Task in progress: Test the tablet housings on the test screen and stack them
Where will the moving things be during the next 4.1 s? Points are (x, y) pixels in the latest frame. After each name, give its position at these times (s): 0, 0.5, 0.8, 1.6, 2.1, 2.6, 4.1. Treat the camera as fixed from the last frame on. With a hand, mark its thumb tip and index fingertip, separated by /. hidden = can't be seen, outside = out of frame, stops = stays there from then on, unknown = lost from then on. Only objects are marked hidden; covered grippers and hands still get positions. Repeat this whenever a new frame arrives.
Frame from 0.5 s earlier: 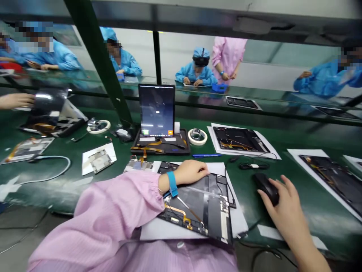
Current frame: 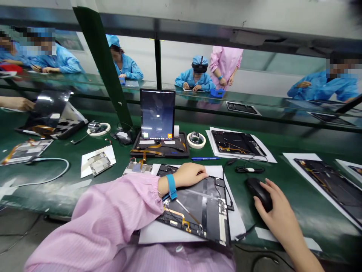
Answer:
black cable with plug: (227, 189) (226, 182) (232, 197) hidden hidden hidden hidden
blue pen: (205, 159) (205, 159) (205, 159) (253, 198) (247, 199) (253, 198) (201, 158)
black tablet housing with flex cables: (194, 204) (194, 204) (194, 204) (194, 204) (182, 202) (182, 201) (185, 193)
left hand: (208, 175)/(205, 178) (208, 176)/(204, 179) (206, 159)/(205, 155) (161, 138)/(153, 135) (176, 190)/(167, 184) (176, 191)/(166, 187) unknown
right hand: (257, 195)/(261, 182) (231, 212)/(230, 215) (222, 172)/(221, 173) (227, 190)/(230, 189) (224, 192)/(228, 196) (225, 184)/(226, 188) (192, 168)/(194, 169)

